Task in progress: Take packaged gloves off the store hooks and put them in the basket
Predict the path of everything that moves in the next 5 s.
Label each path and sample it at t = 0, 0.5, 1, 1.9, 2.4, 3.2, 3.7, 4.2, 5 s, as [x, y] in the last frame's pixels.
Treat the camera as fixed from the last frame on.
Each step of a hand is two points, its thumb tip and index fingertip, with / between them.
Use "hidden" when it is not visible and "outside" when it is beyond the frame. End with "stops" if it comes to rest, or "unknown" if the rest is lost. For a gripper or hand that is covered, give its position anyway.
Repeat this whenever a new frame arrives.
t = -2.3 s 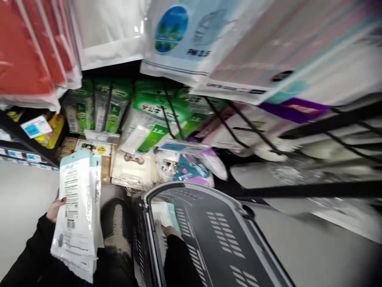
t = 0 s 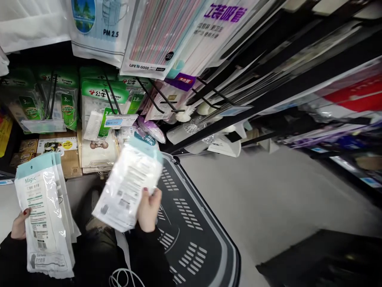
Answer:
bunch of white glove packs: [47, 215] [48, 211] [58, 214] [45, 216] [56, 214] [55, 212] [58, 212] [56, 214] [42, 210]
white glove pack with teal header: [130, 183] [138, 195] [133, 195] [115, 193] hidden hidden hidden hidden hidden
white glove pack with teal header: [43, 217] [46, 213] [54, 213] [71, 197] [129, 194] [122, 186] [124, 187] [125, 188] [116, 188]
white glove pack with teal header: hidden hidden hidden [43, 212] [55, 214] [54, 212] [57, 212] [55, 214] [74, 193]
left hand: [31, 209]/[30, 204] [36, 206]/[33, 207] [41, 207]/[39, 206] [41, 207]/[44, 199] [42, 206]/[43, 196] [42, 206]/[43, 194] [43, 205]/[44, 195] [40, 206]/[42, 199] [45, 204]/[46, 193]

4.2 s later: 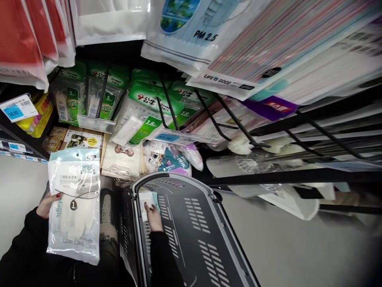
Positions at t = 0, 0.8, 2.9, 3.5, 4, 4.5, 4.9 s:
bunch of white glove packs: [74, 206] [63, 197] [73, 200] [72, 199] [79, 201] [64, 209] [69, 198]
white glove pack with teal header: [74, 206] [98, 194] hidden hidden [150, 209] stops
white glove pack with teal header: hidden hidden [72, 204] [71, 201] [77, 203] [95, 206] [172, 224]
left hand: [62, 193]/[64, 185] [67, 192]/[69, 182] [64, 191]/[68, 183] [62, 191]/[66, 183] [69, 192]/[73, 183] [72, 188]/[80, 180] [60, 185]/[64, 177]
right hand: [149, 197]/[151, 198] [118, 185]/[119, 185] unknown

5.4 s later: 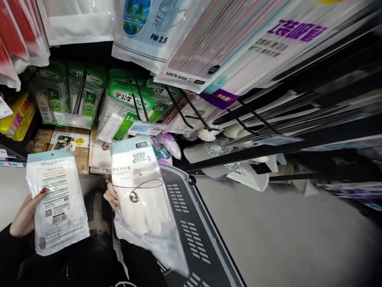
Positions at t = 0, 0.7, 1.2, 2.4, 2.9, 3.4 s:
bunch of white glove packs: [58, 202] [72, 219] [48, 172] [65, 199] [72, 191] [86, 203]
white glove pack with teal header: [143, 199] [83, 192] [80, 181] [134, 197] [128, 201] [128, 201]
left hand: [51, 189]/[53, 182] [71, 188]/[73, 183] [65, 180]/[65, 174] [56, 194]/[58, 184] [49, 180]/[71, 178] [74, 194]/[71, 181]
right hand: [122, 176]/[112, 190] [100, 176]/[100, 172] [94, 201]/[93, 196] [138, 187]/[138, 190] [90, 186]/[88, 180] [109, 181]/[94, 183]

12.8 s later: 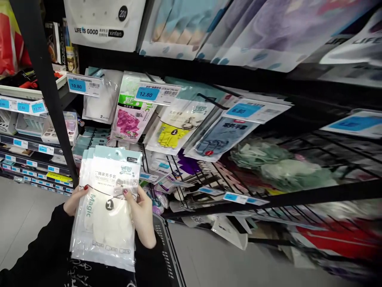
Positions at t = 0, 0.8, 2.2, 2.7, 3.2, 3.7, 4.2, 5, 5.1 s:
bunch of white glove packs: [101, 209] hidden hidden hidden [118, 206] [112, 207] [93, 199] [92, 201] [92, 203]
white glove pack with teal header: [113, 206] [203, 214] [213, 226] [163, 192] [141, 178] hidden hidden hidden hidden
white glove pack with teal header: hidden hidden hidden hidden [106, 205] [116, 203] [156, 194] [229, 230] [225, 216]
right hand: [124, 189]/[124, 186] [190, 189]/[178, 191] [208, 206]/[172, 196] [194, 179]/[186, 179] [145, 173]/[140, 173] [128, 191]/[131, 183] [179, 187]/[175, 178] [199, 189]/[191, 183] [198, 182]/[192, 178]

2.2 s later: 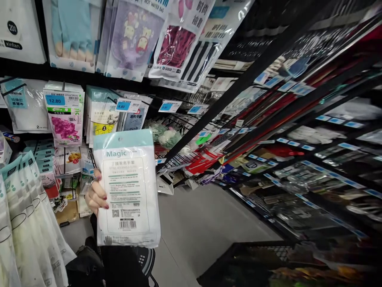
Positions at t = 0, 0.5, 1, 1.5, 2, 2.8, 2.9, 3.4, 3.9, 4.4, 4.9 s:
bunch of white glove packs: hidden hidden [68, 212] [58, 216] [41, 220] [41, 223] [42, 224] [39, 226] [48, 225] [58, 219] [58, 222]
white glove pack with teal header: [127, 189] [99, 180] [82, 176] hidden hidden hidden hidden hidden hidden hidden hidden
white glove pack with teal header: hidden hidden [55, 217] [62, 209] [93, 184] [140, 187] [136, 179] [134, 172] [109, 183] [82, 193] hidden
right hand: [124, 177]/[101, 180] [114, 161]/[112, 164] [84, 171]/[82, 172] [69, 192]/[74, 184] [104, 171]/[104, 166] [122, 168]/[116, 165] [120, 163]/[115, 161] [123, 156]/[109, 159] unknown

